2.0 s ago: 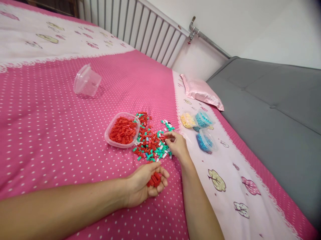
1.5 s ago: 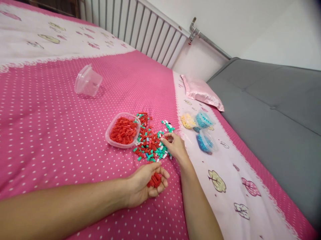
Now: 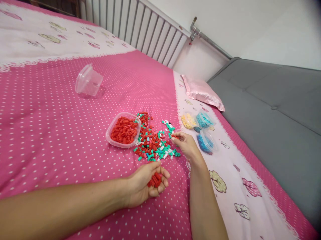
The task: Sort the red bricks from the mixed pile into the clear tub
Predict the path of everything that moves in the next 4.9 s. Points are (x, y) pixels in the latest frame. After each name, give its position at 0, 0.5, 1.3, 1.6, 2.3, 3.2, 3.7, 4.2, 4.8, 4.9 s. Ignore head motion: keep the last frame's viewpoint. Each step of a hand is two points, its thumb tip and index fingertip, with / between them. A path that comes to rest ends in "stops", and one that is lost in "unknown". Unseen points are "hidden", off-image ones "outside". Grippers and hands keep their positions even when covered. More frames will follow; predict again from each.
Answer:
left hand: (161, 161)/(167, 176) (161, 161)/(167, 173) (162, 162)/(167, 176) (164, 160)/(167, 176) (165, 160)/(167, 176) (160, 162)/(167, 175) (161, 165)/(166, 177) (167, 166)/(166, 177) stops
right hand: (171, 139)/(171, 136) (164, 159)/(159, 154) (167, 144)/(166, 143) (167, 143)/(167, 142) (170, 145)/(168, 139) (167, 160)/(162, 157) (166, 148)/(163, 145) (168, 143)/(164, 141) (162, 148)/(160, 145) (162, 148)/(161, 146)

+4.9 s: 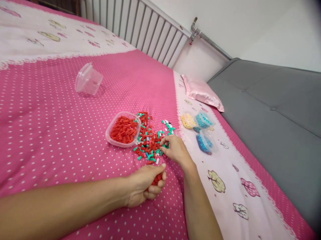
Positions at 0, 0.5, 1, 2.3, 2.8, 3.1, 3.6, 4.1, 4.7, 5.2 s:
handful of red bricks: (157, 179) (156, 179) (155, 180) (119, 104) (119, 105) (126, 118) hidden hidden hidden hidden
left hand: (165, 164)/(164, 177) (164, 166)/(165, 178) (160, 163)/(168, 176) (126, 95)/(124, 97) (118, 97)/(124, 92) (122, 92)/(137, 99) (128, 83)/(144, 101) (130, 122)/(135, 121) (128, 116)/(135, 119) (128, 119)/(135, 119)
right hand: (162, 147)/(160, 146) (160, 146)/(160, 145) (163, 146)/(165, 143) (168, 136)/(170, 136) stops

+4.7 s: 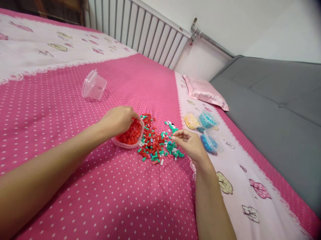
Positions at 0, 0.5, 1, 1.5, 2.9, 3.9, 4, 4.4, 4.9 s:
left hand: (132, 119)/(139, 121) (132, 121)/(138, 121) (133, 120)/(136, 121) (124, 117)/(134, 121) (86, 121)/(89, 113) (53, 178)/(57, 150) (52, 178)/(57, 150) (53, 177)/(57, 150) (57, 173)/(58, 149)
right hand: (171, 138)/(173, 137) (171, 138)/(173, 137) (170, 138)/(173, 137) (170, 137)/(172, 137) (182, 150)/(189, 139) (193, 204)/(202, 191) stops

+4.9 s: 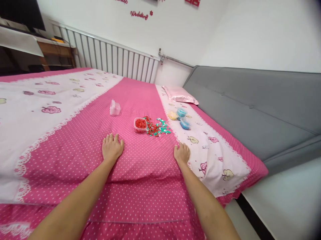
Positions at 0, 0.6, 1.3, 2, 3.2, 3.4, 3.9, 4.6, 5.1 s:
left hand: (122, 140)/(117, 135) (120, 141)/(118, 137) (120, 141)/(118, 138) (119, 141)/(118, 138) (120, 141)/(119, 138) (120, 141)/(119, 138) (120, 140)/(119, 138) (122, 139)/(120, 137) (140, 141)/(136, 136)
right hand: (178, 147)/(181, 143) (178, 146)/(181, 143) (178, 146)/(180, 143) (178, 146)/(180, 143) (178, 146)/(180, 143) (178, 146)/(181, 143) (178, 146)/(181, 143) (177, 146)/(180, 142) (157, 124)/(156, 121)

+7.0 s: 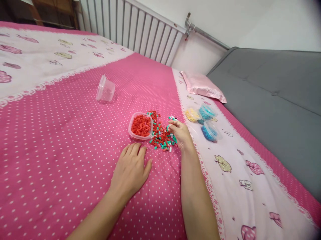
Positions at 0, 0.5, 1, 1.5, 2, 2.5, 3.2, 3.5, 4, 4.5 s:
small bunch of red bricks: hidden hidden hidden hidden (176, 124) hidden hidden hidden (167, 126) hidden
right hand: (169, 125)/(168, 123) (164, 133)/(162, 132) (159, 140)/(162, 136) (166, 130)/(168, 125) (177, 120)/(179, 118) (154, 143)/(154, 140) (152, 144)/(153, 141) (162, 127)/(162, 124) (170, 118)/(170, 118) (156, 146)/(155, 142)

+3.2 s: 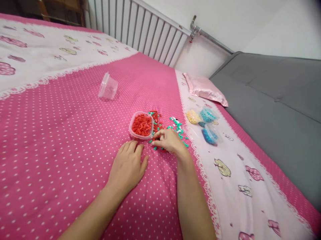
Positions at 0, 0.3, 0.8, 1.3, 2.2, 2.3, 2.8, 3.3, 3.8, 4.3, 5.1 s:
right hand: (152, 144)/(153, 141) (163, 127)/(163, 124) (171, 119)/(172, 119) (156, 146)/(155, 142) (157, 149)/(154, 146) (157, 149)/(154, 145) (157, 142)/(155, 143) (156, 144)/(155, 143) (165, 126)/(166, 124) (171, 119)/(173, 118) (169, 139)/(171, 139)

